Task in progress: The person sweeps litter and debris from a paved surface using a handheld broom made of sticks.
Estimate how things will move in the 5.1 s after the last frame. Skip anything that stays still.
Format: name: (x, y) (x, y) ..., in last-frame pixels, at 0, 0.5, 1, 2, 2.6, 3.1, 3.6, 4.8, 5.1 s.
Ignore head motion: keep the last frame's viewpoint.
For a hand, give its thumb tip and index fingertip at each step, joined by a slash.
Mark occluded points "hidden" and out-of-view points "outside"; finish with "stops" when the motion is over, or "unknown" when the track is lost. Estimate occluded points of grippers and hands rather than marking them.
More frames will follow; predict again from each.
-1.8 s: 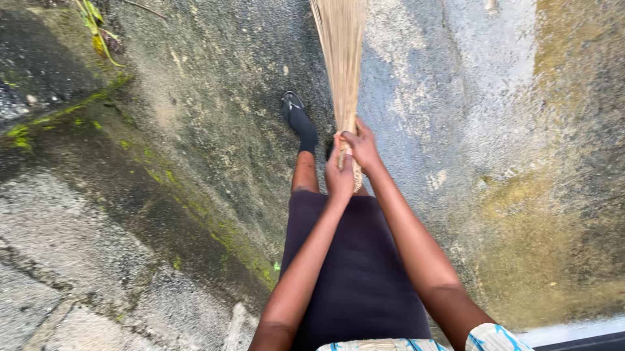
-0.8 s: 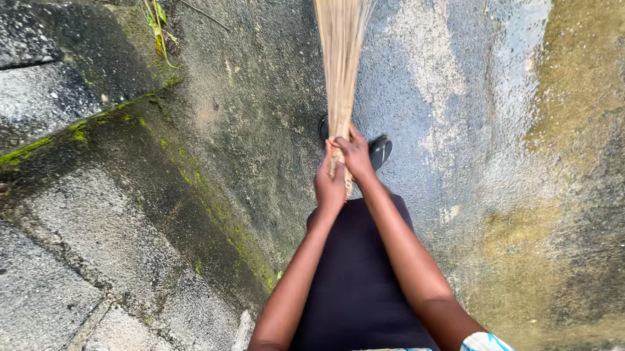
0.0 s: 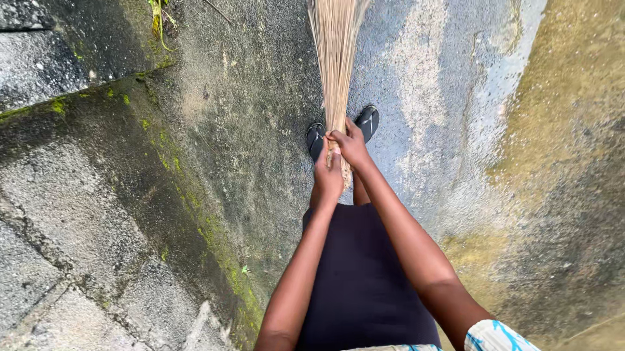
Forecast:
stick broom: (336, 78) (427, 62) (343, 46) (286, 1) (291, 2) outside outside outside outside
left hand: (337, 152)/(326, 137) (401, 145)/(390, 129) (354, 120)/(340, 111) (294, 97)/(281, 84) (302, 78)/(294, 74) (406, 33)/(389, 27) (369, 6)/(353, 7) outside outside
right hand: (331, 133)/(332, 121) (401, 124)/(403, 117) (344, 105)/(343, 95) (295, 80)/(295, 64) (296, 66)/(297, 56) (400, 14)/(402, 3) outside outside outside

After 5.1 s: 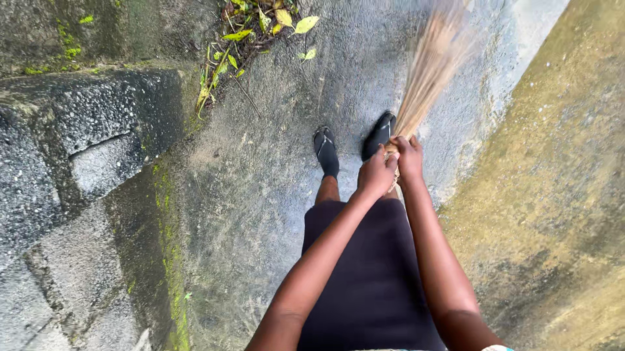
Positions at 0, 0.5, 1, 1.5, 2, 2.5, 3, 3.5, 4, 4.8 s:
stick broom: (420, 96) (378, 68) (448, 35) (424, 48) (394, 44) (350, 27) (266, 38) (320, 14) (335, 6) (279, 87)
left hand: (394, 154)/(381, 145) (398, 142)/(384, 131) (443, 97)/(434, 94) (442, 132)/(423, 120) (400, 115)/(392, 112) (374, 126)/(359, 110) (315, 97)/(301, 88) (350, 72)/(349, 68) (391, 77)/(377, 69) (353, 144)/(344, 138)
right hand: (397, 137)/(395, 134) (384, 126)/(383, 108) (436, 82)/(437, 73) (429, 112)/(433, 83) (392, 100)/(392, 87) (361, 104)/(365, 72) (305, 92)/(300, 56) (341, 59)/(340, 43) (371, 67)/(363, 36) (329, 133)/(317, 100)

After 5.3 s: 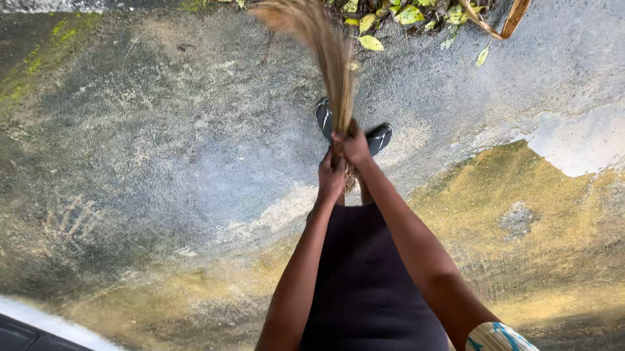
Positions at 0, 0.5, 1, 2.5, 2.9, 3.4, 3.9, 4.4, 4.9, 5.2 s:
stick broom: (338, 86) (371, 102) (329, 138) (226, 131) (292, 112) (308, 118) (284, 124) (279, 117) (242, 107) (284, 96)
left hand: (340, 155)/(341, 145) (356, 175)/(351, 159) (340, 223)/(333, 206) (249, 207)/(246, 191) (291, 169)/(285, 156) (305, 178)/(295, 160) (302, 201)/(294, 184) (287, 186)/(289, 173) (253, 172)/(258, 161) (288, 158)/(285, 147)
right hand: (335, 132)/(340, 122) (354, 145)/(363, 130) (330, 199)/(337, 172) (242, 184)/(250, 156) (289, 146)/(299, 126) (298, 152)/(307, 132) (289, 180)/(297, 151) (278, 149)/(288, 132) (252, 147)/(266, 107) (283, 127)/(291, 110)

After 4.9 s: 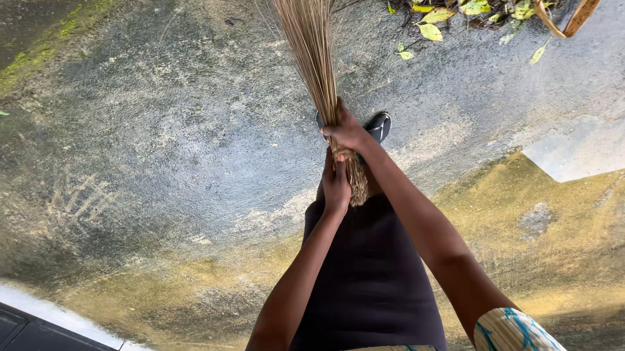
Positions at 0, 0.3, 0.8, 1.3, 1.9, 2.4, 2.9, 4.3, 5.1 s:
stick broom: (323, 88) (362, 80) (363, 98) (434, 64) (405, 116) (390, 118) (356, 173) (486, 147) (526, 147)
left hand: (339, 157)/(334, 147) (364, 144)/(356, 134) (365, 184)/(356, 168) (427, 130)/(421, 119) (416, 208)/(399, 186) (396, 187)/(385, 171) (384, 248)/(367, 229) (507, 207)/(489, 193) (509, 199)/(498, 186)
right hand: (324, 132)/(341, 91) (354, 113)/(363, 96) (358, 149)/(373, 117) (420, 93)/(430, 80) (399, 166)/(411, 135) (380, 154)/(392, 132) (361, 211)/(370, 176) (478, 171)/(483, 153) (503, 166)/(510, 154)

